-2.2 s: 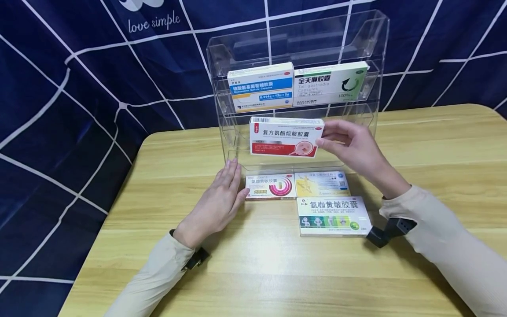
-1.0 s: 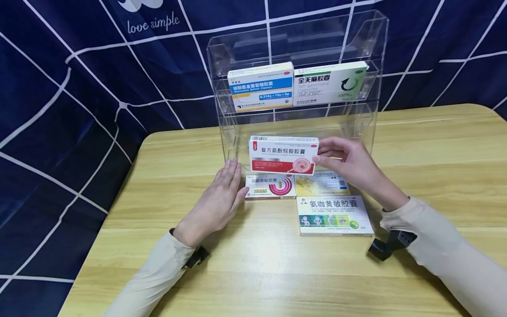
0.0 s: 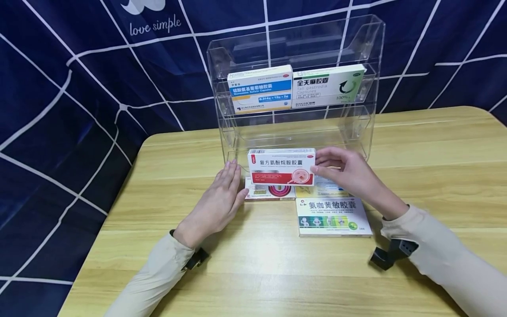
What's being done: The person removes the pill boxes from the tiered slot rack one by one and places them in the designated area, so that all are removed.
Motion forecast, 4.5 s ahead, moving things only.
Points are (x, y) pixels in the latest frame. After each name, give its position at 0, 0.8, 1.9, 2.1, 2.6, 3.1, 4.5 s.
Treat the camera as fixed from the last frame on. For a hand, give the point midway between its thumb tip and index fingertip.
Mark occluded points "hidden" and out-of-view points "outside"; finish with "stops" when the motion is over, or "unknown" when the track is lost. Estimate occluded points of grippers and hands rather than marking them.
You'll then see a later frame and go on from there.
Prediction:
red and white pill box: (281, 167) (278, 177) (278, 195) (277, 197) (270, 213) (265, 219) (265, 218)
right hand: (321, 163) (318, 173) (315, 188) (314, 190) (305, 199) (299, 203) (278, 234)

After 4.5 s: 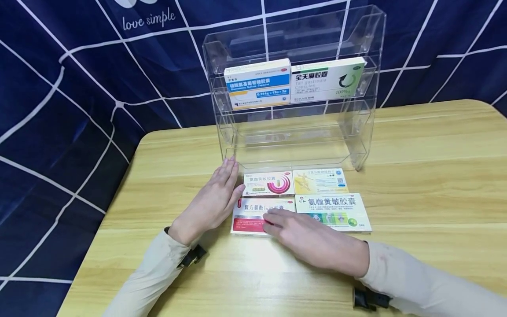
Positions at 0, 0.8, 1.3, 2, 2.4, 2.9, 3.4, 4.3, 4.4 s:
right hand: (278, 232) (279, 229) (282, 228) (281, 228) (295, 191) (348, 106) (367, 63) (365, 67) (362, 66)

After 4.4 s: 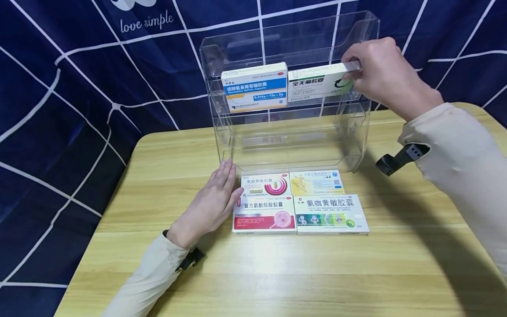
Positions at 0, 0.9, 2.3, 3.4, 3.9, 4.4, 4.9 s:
green and white pill box with arrow logo: (323, 82) (332, 73) (338, 96) (334, 136) (332, 145) (330, 156) (329, 165)
right hand: (357, 71) (370, 56) (383, 84) (376, 126) (375, 135) (370, 146) (369, 155)

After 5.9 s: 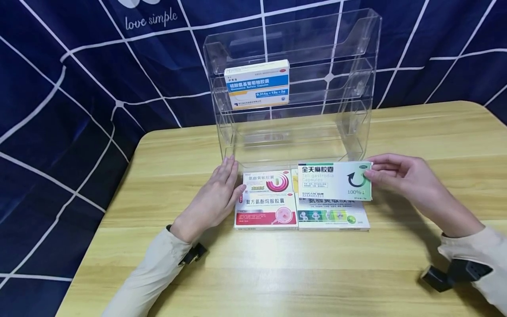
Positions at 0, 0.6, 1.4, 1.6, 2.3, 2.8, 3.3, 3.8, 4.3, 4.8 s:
green and white pill box with arrow logo: (335, 181) (336, 195) (342, 214) (344, 225) (344, 245) (341, 249) stops
right hand: (374, 171) (375, 183) (383, 201) (384, 212) (384, 229) (382, 233) (380, 232) (359, 273) (359, 269) (356, 269)

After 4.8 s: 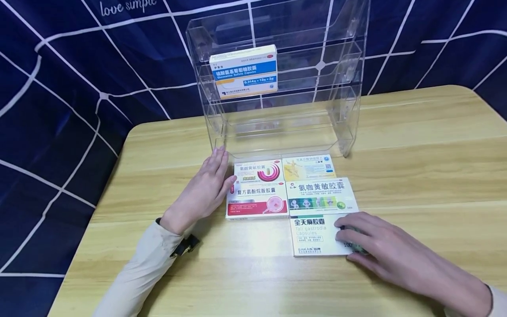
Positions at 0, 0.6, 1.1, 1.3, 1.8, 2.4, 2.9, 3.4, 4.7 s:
blue, white and orange pill box: (244, 73) (244, 73) (244, 73) (244, 73) (243, 72) (257, 48) (260, 54) (261, 54) (269, 89)
right hand: (345, 253) (328, 139) (290, 68) (281, 65) (279, 65) (296, 43) (300, 49) (298, 51) (305, 88)

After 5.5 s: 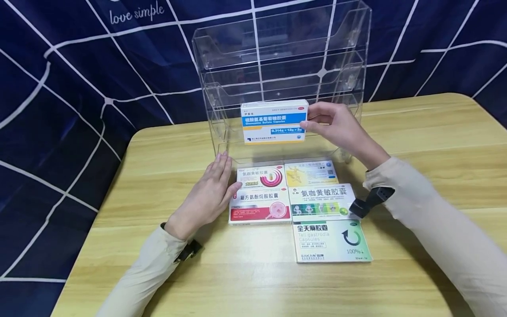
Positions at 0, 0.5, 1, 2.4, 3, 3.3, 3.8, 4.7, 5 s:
blue, white and orange pill box: (274, 122) (273, 123) (271, 130) (276, 147) (279, 162) (279, 167) (281, 179) (273, 216) (265, 235)
right hand: (309, 120) (308, 119) (305, 127) (309, 141) (312, 154) (313, 159) (315, 166) (304, 199) (295, 218)

